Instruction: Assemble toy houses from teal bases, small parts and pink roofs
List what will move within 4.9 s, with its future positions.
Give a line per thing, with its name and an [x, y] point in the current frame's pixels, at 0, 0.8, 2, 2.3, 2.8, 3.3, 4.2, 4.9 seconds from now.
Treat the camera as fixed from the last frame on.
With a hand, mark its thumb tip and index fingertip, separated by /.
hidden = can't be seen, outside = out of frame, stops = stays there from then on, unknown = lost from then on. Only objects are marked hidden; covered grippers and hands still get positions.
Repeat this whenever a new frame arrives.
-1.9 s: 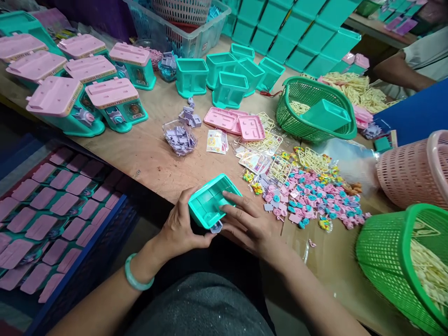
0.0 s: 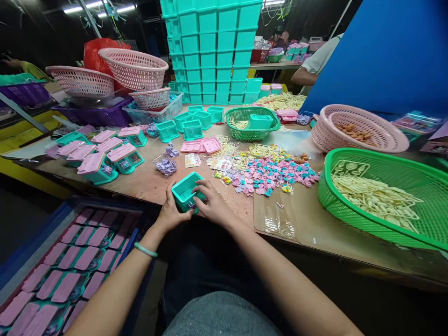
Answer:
teal toy house base: [187, 192] [190, 192] [191, 190] [185, 186] [182, 187] [188, 195] [190, 186] [197, 184]
small purple door piece: [191, 203] [193, 206] [192, 202] [183, 191] [179, 188] [189, 208] [196, 198] [205, 188]
left hand: [192, 209]/[176, 182] [194, 215]/[174, 181] [188, 207]/[178, 184] [179, 188]/[178, 181] [177, 187]/[169, 180] [190, 217]/[175, 187] [187, 200]/[176, 184] [199, 187]/[194, 186]
right hand: [195, 201]/[190, 194] [197, 207]/[191, 194] [194, 206]/[189, 190] [188, 192]/[181, 173] [181, 186]/[176, 174] [194, 206]/[188, 196] [217, 192]/[216, 196] [212, 188]/[210, 191]

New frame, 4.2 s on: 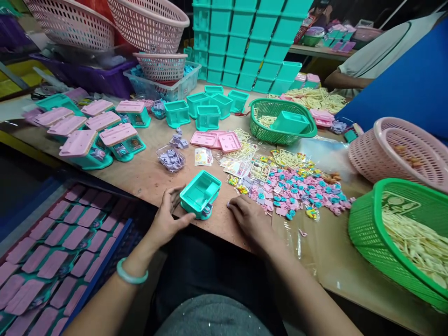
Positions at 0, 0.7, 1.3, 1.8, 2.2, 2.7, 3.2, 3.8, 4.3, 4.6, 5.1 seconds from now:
teal toy house base: [200, 194] [211, 198] [211, 198] [251, 213] [259, 218] [235, 214] [220, 212] [219, 215] [220, 216] [217, 213] [216, 210]
small purple door piece: [206, 211] [223, 206] [227, 209] [257, 209] [267, 210] [241, 206] [219, 204] [222, 207] [227, 210] [227, 208] [216, 205]
small brown toy figure: hidden hidden hidden hidden hidden [260, 204] [237, 204] [239, 205] stops
clear plastic window cover: hidden hidden hidden hidden hidden hidden hidden [256, 209] [255, 207] [245, 207] [231, 207]
left hand: [196, 214]/[183, 187] [216, 204]/[206, 195] [220, 209]/[203, 200] [253, 197]/[251, 196] [262, 196]/[258, 195] [233, 197]/[232, 199] [214, 195]/[216, 200] [215, 198]/[213, 201] [220, 202]/[213, 202] [217, 200]/[212, 202] [208, 196]/[210, 198]
right hand: [230, 204]/[228, 207] [234, 209]/[231, 212] [237, 214]/[230, 215] [317, 193]/[306, 185] [338, 173]/[329, 169] [265, 204]/[263, 200] [256, 181]/[257, 178] [259, 198]/[256, 205] [261, 206]/[256, 208] [245, 213]/[241, 212] [231, 201]/[227, 190]

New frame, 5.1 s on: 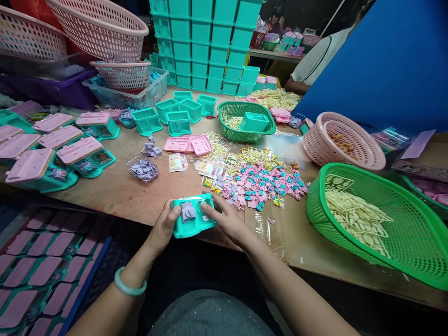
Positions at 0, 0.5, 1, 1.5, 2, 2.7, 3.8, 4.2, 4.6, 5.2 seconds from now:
teal toy house base: [193, 216] [197, 215] [194, 213] [214, 217] [218, 212] stops
small purple door piece: [188, 212] [188, 225] [185, 219] [197, 226] [210, 234] stops
clear plastic window cover: [204, 211] [207, 223] [204, 218] hidden hidden hidden hidden hidden hidden hidden
cream plastic parts frames: hidden hidden hidden hidden hidden [214, 156] [215, 149] [277, 176] [313, 225] [290, 210]
left hand: [180, 204]/[185, 205] [200, 229]/[179, 191] [198, 226]/[178, 190] [207, 238]/[200, 197] [212, 165]/[209, 168] [206, 147]/[205, 150] [211, 139]/[218, 136] [283, 163]/[284, 155] [314, 213]/[322, 210] [291, 194]/[302, 192]
right hand: [201, 206]/[199, 195] [206, 219]/[207, 199] [206, 221]/[206, 192] [229, 203]/[224, 196] [216, 156]/[211, 157] [211, 163]/[213, 154] [236, 124]/[243, 126] [288, 168]/[285, 167] [355, 205]/[343, 194] [362, 201]/[358, 192]

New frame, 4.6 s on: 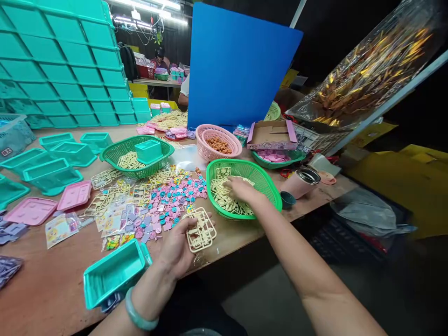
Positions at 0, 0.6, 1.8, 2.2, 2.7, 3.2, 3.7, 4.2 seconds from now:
teal toy house base: [115, 274] [115, 274] [115, 274] [115, 274] [115, 274] [115, 274] [115, 274] [106, 287]
cream plastic parts frames: [200, 230] [178, 228] [45, 265] [35, 285] [65, 265] [31, 276] [47, 270] [91, 287]
cream plastic accessory frame: hidden [206, 199] [204, 214] stops
sticker packet: hidden hidden [111, 223] [122, 220] [87, 234] [30, 263] [42, 256] [97, 281]
left hand: [196, 220]/[205, 212] [176, 214]/[183, 208] [63, 255]/[62, 244] [46, 275]/[42, 266] [59, 251]/[64, 246] [21, 252]/[32, 256] [12, 258]/[18, 248] [115, 306]/[92, 250]
right hand: [233, 191]/[225, 185] [209, 199]/[205, 194] [123, 213]/[118, 207] [127, 227]/[124, 224] [106, 225]/[94, 223] [107, 241]/[109, 241] [49, 244]/[65, 236] [105, 279]/[93, 274]

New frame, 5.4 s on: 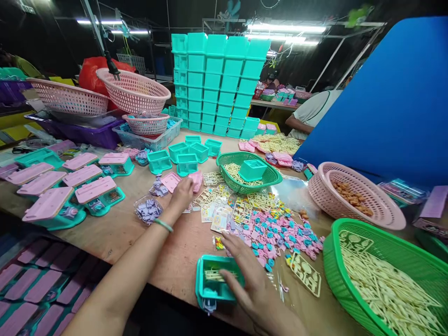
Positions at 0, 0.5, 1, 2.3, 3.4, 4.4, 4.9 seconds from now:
teal toy house base: [218, 280] [218, 280] [213, 297] [120, 297] [114, 222] [112, 213] [112, 213]
small purple door piece: [209, 305] [209, 305] hidden [106, 303] [108, 230] [90, 222] [90, 222]
small brown toy figure: hidden hidden hidden [135, 289] [122, 219] hidden hidden
pink toy roof: [195, 181] [223, 232] [221, 274] [120, 264] [105, 211] [94, 200] [94, 200]
teal toy house base: [187, 164] [187, 164] [187, 164] [187, 164] [187, 164] [187, 164] [148, 167]
left hand: [197, 186]/[195, 187] [213, 232]/[209, 230] [208, 273]/[210, 250] [95, 298]/[105, 255] [95, 237]/[74, 225] [181, 172]/[180, 163] [137, 170]/[133, 172]
right hand: [223, 271]/[220, 239] [210, 260]/[220, 204] [212, 312]/[209, 255] [130, 316]/[124, 265] [131, 246]/[125, 236] [181, 260]/[184, 226] [187, 202]/[182, 203]

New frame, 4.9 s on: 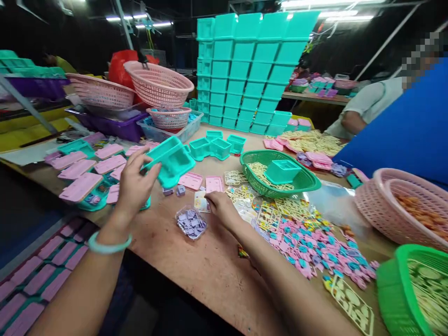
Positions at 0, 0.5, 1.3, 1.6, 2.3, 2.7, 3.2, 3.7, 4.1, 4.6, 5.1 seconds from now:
pink toy roof: [190, 181] [190, 181] [190, 181] [205, 195] [216, 172] stops
teal toy house base: [170, 161] [153, 239] [147, 224] [147, 224] [147, 224] [147, 224] [147, 224] [147, 224] [147, 224] [147, 224] hidden
handful of small purple parts: [174, 190] [174, 190] [175, 190] [175, 190] [178, 192] [176, 193] [170, 177] [177, 186] [172, 181] [161, 153] [146, 120]
left hand: [161, 164]/[157, 166] [145, 254]/[146, 254] [163, 168]/[171, 171] [167, 176]/[174, 177] [173, 196]/[176, 185] [178, 188]/[175, 185] [169, 169]/[169, 170] [175, 167]/[179, 176] [168, 166]/[171, 168] [150, 139]/[154, 140] [138, 105]/[142, 108]
right hand: [208, 200]/[201, 200] [191, 172]/[191, 168] [178, 175]/[176, 174] [200, 200]/[202, 191] [185, 199]/[185, 189] [191, 183]/[189, 186] [184, 187]/[186, 189] [176, 175]/[176, 176] [179, 171]/[178, 170] [161, 158]/[164, 147] [178, 151]/[178, 149]

